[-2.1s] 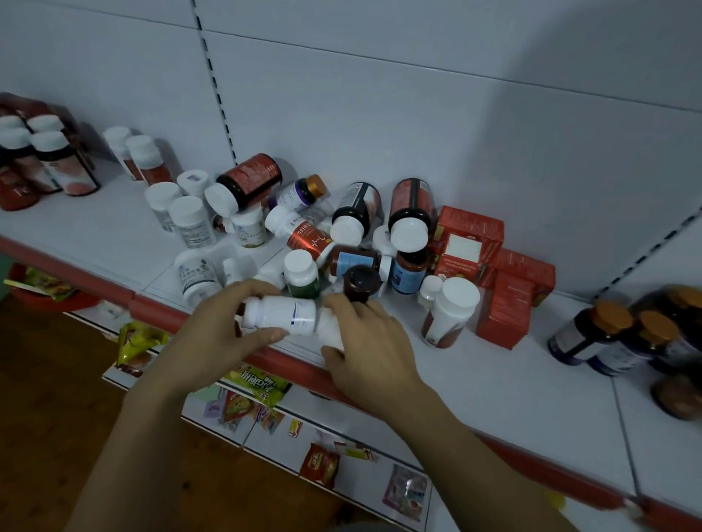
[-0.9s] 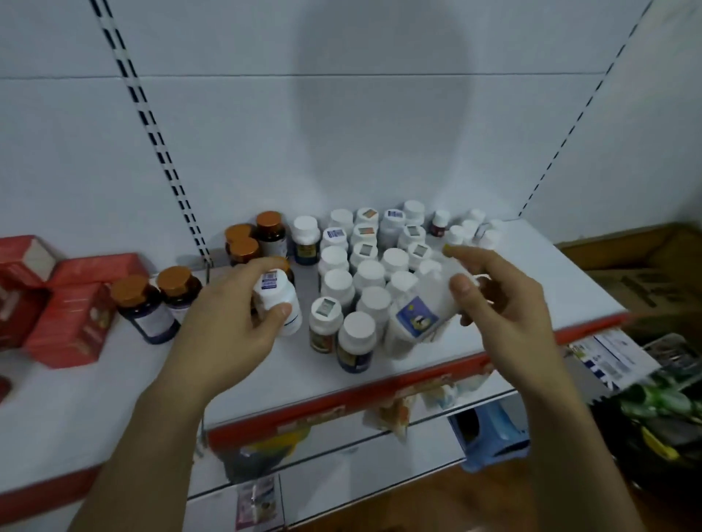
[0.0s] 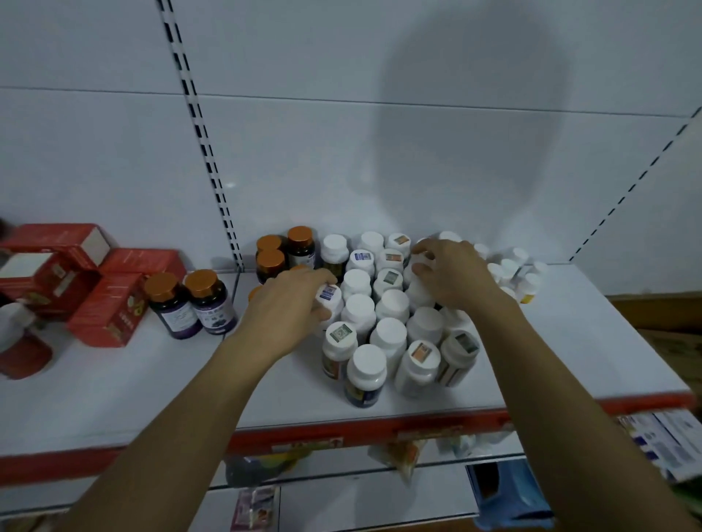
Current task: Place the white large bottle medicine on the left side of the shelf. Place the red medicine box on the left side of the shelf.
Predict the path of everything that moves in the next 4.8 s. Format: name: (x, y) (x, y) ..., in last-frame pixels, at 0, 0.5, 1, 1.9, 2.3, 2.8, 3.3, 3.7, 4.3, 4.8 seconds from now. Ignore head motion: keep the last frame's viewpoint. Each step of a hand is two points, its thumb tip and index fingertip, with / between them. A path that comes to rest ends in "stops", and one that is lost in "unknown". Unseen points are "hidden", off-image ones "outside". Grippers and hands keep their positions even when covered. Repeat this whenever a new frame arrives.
small white bottle with yellow label: hidden hidden outside outside outside outside (407, 217) (525, 258) (522, 269) hidden
small white bottle with green label: hidden hidden hidden hidden outside (83, 224) (535, 274) (575, 301) (569, 296) (569, 296)
left hand: (327, 308)/(336, 277) (144, 302)/(155, 281) outside outside outside outside (411, 207)/(420, 191) (537, 255)/(541, 243) (526, 272)/(528, 261) (130, 287)/(112, 263)
right hand: (419, 262)/(414, 251) (282, 270)/(276, 250) outside outside outside (66, 220)/(86, 206) (551, 265)/(568, 278) (564, 301)/(572, 289) (579, 294)/(592, 264) (338, 241)/(336, 207)

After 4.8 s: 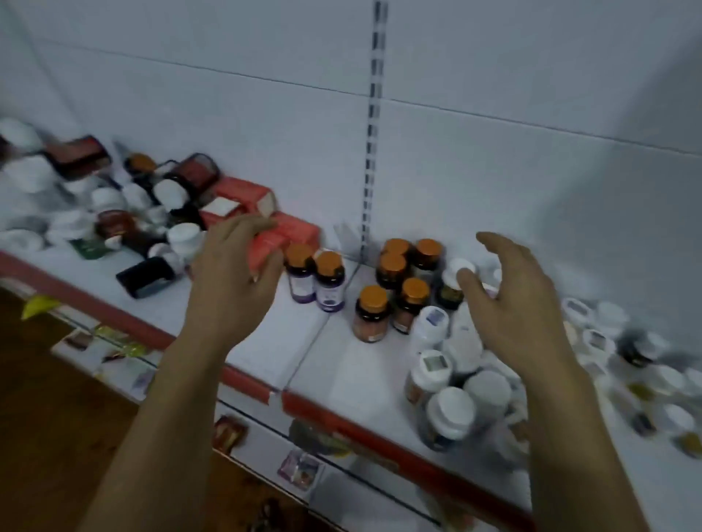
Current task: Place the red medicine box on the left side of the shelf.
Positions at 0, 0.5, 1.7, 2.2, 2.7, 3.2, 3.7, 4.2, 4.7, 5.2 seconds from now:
small white bottle: (61, 228) (61, 228) (62, 207) (16, 176) (80, 164) (387, 256) outside (667, 388) hidden hidden
small white bottle with dark red label: hidden hidden hidden hidden (102, 162) (555, 328) outside outside outside hidden
left hand: (277, 249)/(273, 226) (72, 266)/(75, 248) (64, 210)/(66, 201) (16, 179)/(12, 165) (70, 164)/(86, 154) (392, 250)/(397, 244) outside (652, 391)/(669, 383) (442, 268)/(445, 239) (75, 251)/(73, 234)
right hand: (466, 270)/(478, 234) (180, 234)/(179, 212) (142, 243)/(157, 215) (153, 239)/(148, 222) (174, 160)/(184, 177) (585, 351)/(605, 339) outside outside (613, 345)/(622, 324) (199, 236)/(206, 213)

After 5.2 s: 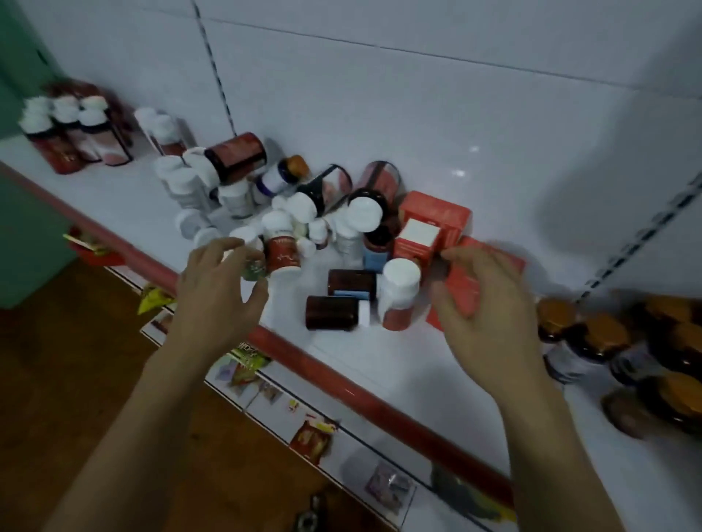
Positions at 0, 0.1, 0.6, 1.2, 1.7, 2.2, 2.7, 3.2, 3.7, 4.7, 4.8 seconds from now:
tall white bottle with red label: (281, 243) (281, 243) (284, 254) (286, 263) (210, 178) (34, 138) (136, 136) stops
tall white bottle with red label: (398, 293) (398, 293) (410, 263) (380, 229) (333, 176) (121, 132) (156, 147) stops
white jar with grey text: (169, 172) (169, 172) (169, 172) (169, 172) (169, 172) (169, 172) (169, 172) (169, 172) (167, 151) (208, 160) (211, 155)
white jar with barcode sticker on cap: (197, 158) (197, 158) (197, 158) (197, 158) (197, 158) (197, 158) (197, 158) (198, 158) (180, 100) (193, 140) (193, 141)
left hand: (264, 282)/(257, 259) (252, 277)/(252, 255) (290, 245)/(274, 209) (263, 264)/(287, 246) (211, 181)/(206, 159) (28, 123)/(17, 111) (134, 142)/(130, 122) (134, 171)/(136, 148) (159, 144)/(160, 129) (177, 149)/(192, 135) (159, 180)/(193, 159)
right hand: (438, 285)/(443, 253) (374, 287)/(386, 248) (405, 233)/(429, 221) (370, 208)/(395, 188) (327, 145)/(363, 135) (105, 128)/(119, 96) (145, 146)/(156, 120) (193, 168)/(191, 153) (167, 103)/(182, 84) (176, 132)/(196, 123) (176, 132)/(197, 125)

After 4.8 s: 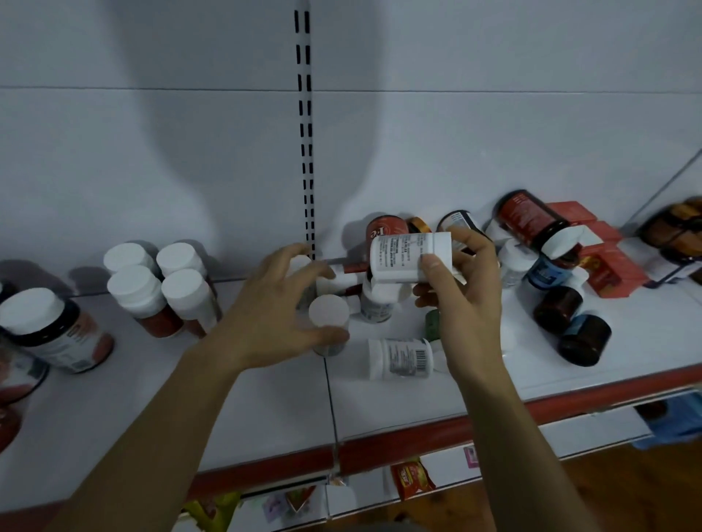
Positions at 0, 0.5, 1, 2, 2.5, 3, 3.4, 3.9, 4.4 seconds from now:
white jar with barcode sticker on cap: (411, 258) (340, 311) (326, 316) stops
white jar with grey text: (329, 322) (278, 309) (288, 295) stops
dark bottle with red Fe label and white cap: (387, 229) (387, 229) (395, 250) (469, 227) (292, 269) outside outside outside hidden
dark bottle with red Fe label and white cap: (535, 223) (535, 223) (535, 223) (531, 221) (457, 214) (86, 376) (14, 393) (13, 383) (13, 383)
white jar with printed label and barcode: (400, 359) (400, 359) (400, 359) (400, 359) (400, 359) (400, 359) (400, 359) (400, 359) (403, 379)
left hand: (343, 333)/(334, 281) (293, 332)/(284, 283) (291, 305)/(293, 267) (491, 253)/(464, 200) (327, 279)/(257, 236) outside outside outside (408, 398)/(402, 341)
right hand: (430, 257)/(445, 235) (323, 324)/(336, 284) (388, 283)/(418, 251) (525, 241)/(555, 206) (506, 216)/(484, 215) (56, 375)/(68, 325) outside (215, 349)/(211, 315) (468, 335)/(467, 318)

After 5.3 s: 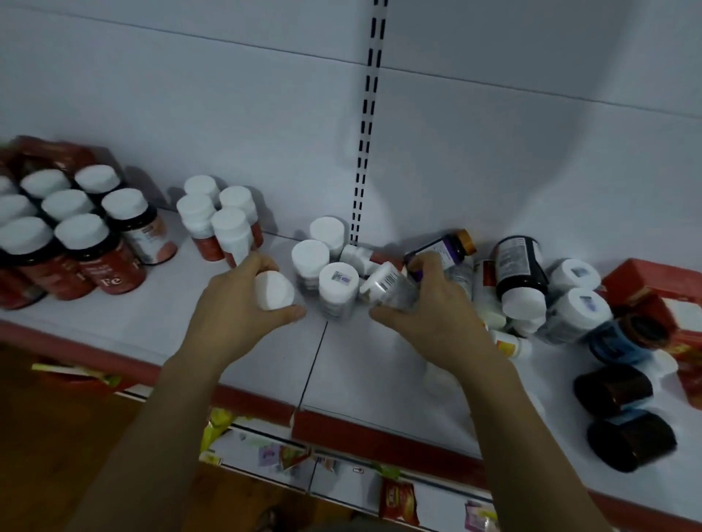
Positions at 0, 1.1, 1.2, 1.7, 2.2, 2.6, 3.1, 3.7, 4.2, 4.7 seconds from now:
white jar with printed label and barcode: (274, 291) (337, 300) (337, 300) (337, 300) hidden hidden hidden hidden hidden hidden
white jar with sticker on cap: (389, 287) (382, 320) stops
small white bottle with brown label: hidden hidden hidden (478, 239) outside outside outside outside hidden hidden
small white pill bottle: hidden hidden hidden (549, 292) outside outside outside outside hidden hidden
left hand: (306, 314)/(277, 279) (377, 282)/(384, 276) (380, 280)/(388, 273) (471, 228)/(486, 209) outside outside outside outside outside outside
right hand: (370, 308)/(405, 271) (467, 323)/(446, 296) (466, 323)/(444, 295) (535, 299)/(552, 264) outside outside outside outside outside outside

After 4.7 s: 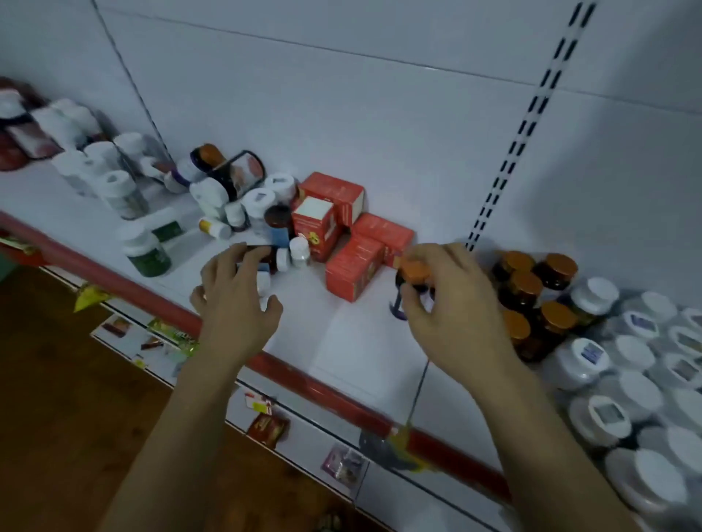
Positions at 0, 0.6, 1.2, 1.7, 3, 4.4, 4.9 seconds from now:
red medicine box with cartoon: (314, 225) (318, 222) (157, 205) outside outside outside hidden
red medicine box with cartoon: (353, 268) (356, 266) (303, 212) (39, 183) (20, 139) stops
tall white bottle with red label: (186, 185) (186, 185) (186, 185) (186, 185) (186, 185) (183, 185) (175, 158)
left hand: (272, 300)/(265, 251) (330, 214)/(306, 190) (118, 222)/(159, 217) outside outside (143, 169)/(154, 167) (140, 152)/(156, 137)
right hand: (405, 284)/(405, 256) (349, 263)/(355, 238) (273, 247)/(327, 203) (38, 182)/(43, 183) (16, 124)/(12, 113) (172, 176)/(182, 163) (199, 181)/(218, 181)

